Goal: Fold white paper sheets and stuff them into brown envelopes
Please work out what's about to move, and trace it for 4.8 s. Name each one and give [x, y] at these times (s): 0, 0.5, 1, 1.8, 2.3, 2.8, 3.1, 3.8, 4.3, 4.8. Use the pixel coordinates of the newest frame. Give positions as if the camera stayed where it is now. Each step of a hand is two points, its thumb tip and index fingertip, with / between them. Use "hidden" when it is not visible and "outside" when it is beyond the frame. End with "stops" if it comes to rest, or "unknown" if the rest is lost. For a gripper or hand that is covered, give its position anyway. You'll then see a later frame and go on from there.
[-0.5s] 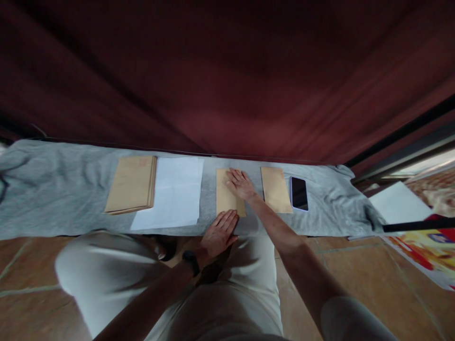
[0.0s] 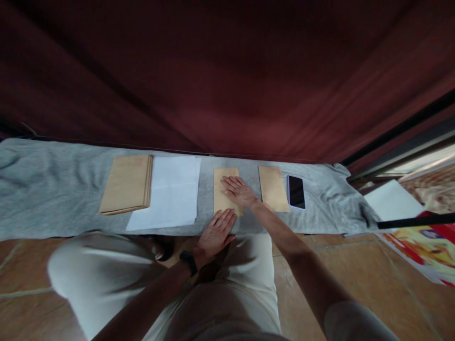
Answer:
brown envelope: [227, 191] [227, 191] [228, 192] [237, 183] [229, 200] [228, 200] [227, 199] [234, 180] [228, 194] [258, 187]
left hand: [235, 236]/[237, 217] [235, 234]/[235, 219] [224, 225]/[224, 212] [227, 200]/[227, 192] [223, 190]/[220, 180] [232, 198]/[233, 186] [240, 210]/[242, 197] [240, 196]/[238, 183] [233, 212]/[227, 204] [259, 212]/[253, 203]
right hand: [226, 192]/[221, 183] [227, 209]/[219, 200] [227, 220]/[224, 206] [247, 202]/[240, 196] [241, 214]/[239, 219] [241, 216]/[240, 225] [241, 215]/[240, 225] [252, 208]/[247, 204] [247, 220]/[242, 210] [273, 212]/[269, 214]

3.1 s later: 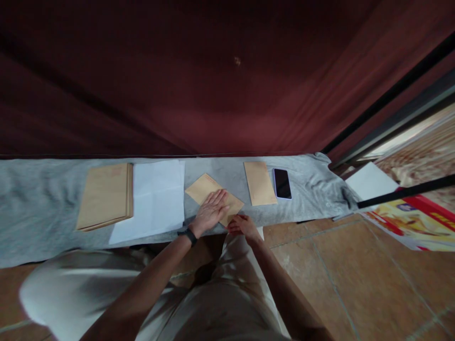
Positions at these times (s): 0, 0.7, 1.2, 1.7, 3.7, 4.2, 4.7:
brown envelope: [214, 199] [217, 179] [214, 194] [243, 183] [259, 181] stops
left hand: [228, 208]/[229, 196] [222, 194]/[220, 182] [220, 211]/[214, 204] [245, 207]/[239, 199] [252, 195]/[251, 193] [251, 195]/[251, 190] [211, 214]/[208, 201]
right hand: [230, 213]/[229, 223] [237, 205]/[233, 202] [235, 217]/[230, 208] [260, 206]/[257, 208] unknown

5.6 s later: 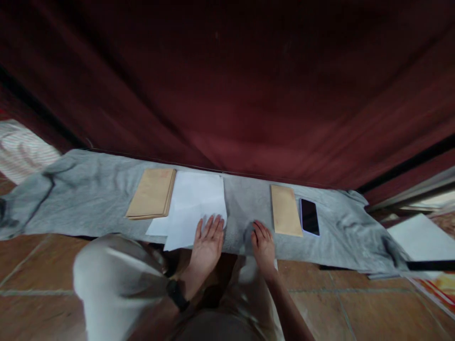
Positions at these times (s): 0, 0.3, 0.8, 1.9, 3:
white paper sheet: [199, 210] [229, 223] [238, 219] [227, 209] [247, 218]
white paper sheet: [196, 210] [226, 223] [234, 218] [197, 207] [188, 203]
left hand: [220, 236]/[224, 223] [251, 256]/[256, 243] [228, 243]/[224, 226] [178, 214]/[180, 221] [203, 215]/[196, 204]
right hand: [255, 234]/[252, 224] [259, 229]/[256, 223] [260, 229]/[260, 224] [246, 217]/[246, 215] [269, 228]/[269, 227]

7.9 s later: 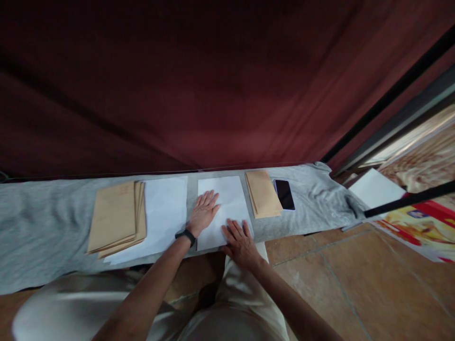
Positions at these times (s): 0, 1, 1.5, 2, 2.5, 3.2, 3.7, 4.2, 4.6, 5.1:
white paper sheet: [224, 210] [224, 210] [224, 210] [224, 210] [220, 213] [221, 206] [221, 201] [220, 198] stops
left hand: [219, 207]/[219, 196] [237, 197]/[240, 189] [233, 209]/[236, 197] [216, 248]/[222, 232] [199, 248]/[208, 243] [198, 216]/[197, 222] [198, 206]/[196, 209] [199, 198]/[196, 200] [199, 193]/[196, 195] [199, 191]/[196, 193]
right hand: [224, 247]/[223, 228] [226, 247]/[221, 229] [226, 246]/[222, 230] [229, 245]/[223, 233] [248, 239]/[237, 237] [245, 214]/[245, 217] [242, 203]/[244, 206] [241, 195]/[244, 196] [240, 189]/[243, 190] [235, 192]/[237, 184]

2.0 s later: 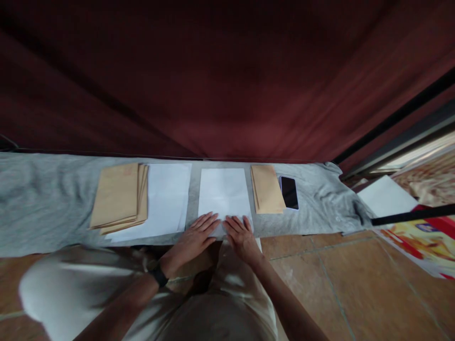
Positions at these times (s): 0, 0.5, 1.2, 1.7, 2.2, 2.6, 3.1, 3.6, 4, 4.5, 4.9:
white paper sheet: [225, 200] [222, 204] [223, 197] [223, 192] [223, 189] stops
left hand: [215, 238]/[222, 223] [197, 236]/[207, 232] [199, 205]/[197, 210] [200, 194]/[198, 197] [201, 186]/[198, 188] [202, 182]/[199, 183] [202, 180]/[199, 182] [203, 179]/[199, 181] [217, 185]/[216, 178] [220, 190]/[220, 180] [218, 191]/[220, 180]
right hand: [228, 236]/[222, 224] [247, 233]/[236, 229] [246, 207]/[246, 211] [244, 196]/[246, 199] [244, 188]/[247, 189] [244, 182]/[246, 184] [238, 184]/[241, 176] [227, 192]/[231, 183] [228, 192]/[230, 182] [227, 189]/[228, 181] [220, 187]/[222, 178]

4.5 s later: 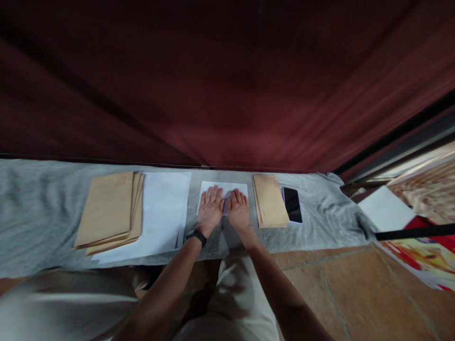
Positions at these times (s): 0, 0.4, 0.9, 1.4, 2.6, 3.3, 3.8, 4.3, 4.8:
white paper sheet: [224, 198] [223, 198] [224, 198] [224, 199] [219, 207] [217, 213] stops
left hand: [221, 202]/[221, 190] [219, 202]/[220, 190] [213, 199]/[207, 188] [219, 203]/[214, 191] [204, 221]/[205, 206] [223, 223]/[225, 210] [215, 206]/[213, 194] [215, 248]/[220, 233] [208, 244]/[218, 232]
right hand: [228, 201]/[230, 191] [222, 198]/[223, 189] [230, 202]/[233, 190] [230, 202]/[233, 191] [238, 207]/[240, 210] [225, 237]/[223, 223] [225, 236]/[224, 221] [224, 240]/[224, 224] [230, 243]/[225, 233]

